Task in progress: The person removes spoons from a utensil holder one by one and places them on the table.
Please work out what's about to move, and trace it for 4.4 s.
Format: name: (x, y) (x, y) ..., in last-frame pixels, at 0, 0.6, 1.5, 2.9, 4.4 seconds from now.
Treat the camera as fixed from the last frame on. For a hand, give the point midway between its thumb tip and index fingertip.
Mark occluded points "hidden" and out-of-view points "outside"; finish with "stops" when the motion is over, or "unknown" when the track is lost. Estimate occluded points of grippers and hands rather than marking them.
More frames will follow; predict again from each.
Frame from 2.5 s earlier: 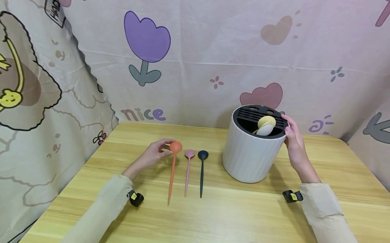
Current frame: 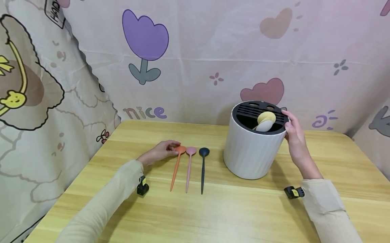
white plastic spoon: (264, 126) (264, 126) (264, 126) (259, 122) (248, 107)
left hand: (175, 149) (176, 136) (244, 129) (253, 121) (242, 87)

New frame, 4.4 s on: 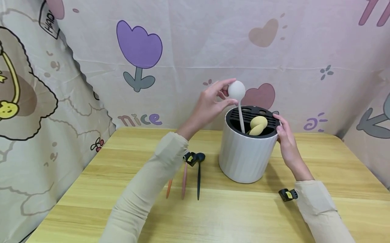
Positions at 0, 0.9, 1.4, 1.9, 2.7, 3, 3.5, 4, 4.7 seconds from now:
white plastic spoon: (240, 111) (221, 89) (208, 125) (191, 156) (166, 170) (163, 170) stops
left hand: (234, 92) (210, 63) (200, 95) (186, 126) (165, 147) (161, 148) (160, 152) stops

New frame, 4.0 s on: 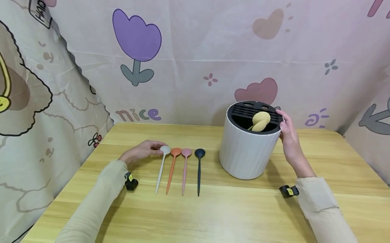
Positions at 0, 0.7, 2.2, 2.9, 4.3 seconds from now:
left hand: (160, 150) (160, 149) (151, 132) (187, 125) (260, 126)

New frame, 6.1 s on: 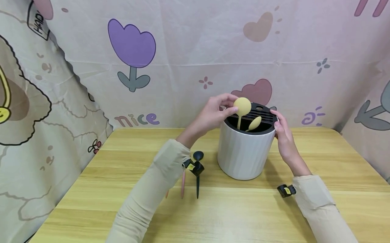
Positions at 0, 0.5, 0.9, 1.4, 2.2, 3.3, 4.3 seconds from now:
yellow plastic spoon: (241, 115) (230, 97) (218, 96) (212, 118) (176, 159) (145, 166) (145, 167)
left hand: (236, 105) (223, 75) (208, 65) (203, 98) (172, 134) (141, 143) (146, 149)

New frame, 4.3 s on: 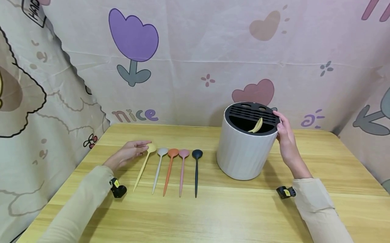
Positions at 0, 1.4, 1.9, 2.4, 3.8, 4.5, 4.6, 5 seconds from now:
yellow plastic spoon: (144, 165) (149, 169) (154, 166) stops

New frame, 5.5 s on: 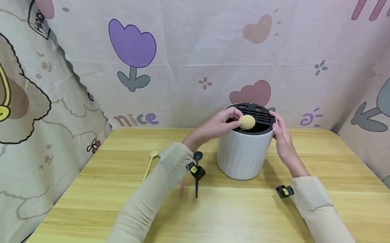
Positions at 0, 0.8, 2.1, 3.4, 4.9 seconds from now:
yellow plastic spoon: (247, 123) (235, 108) (173, 131) (142, 159) (137, 167)
left hand: (240, 122) (226, 98) (159, 118) (133, 141) (137, 149)

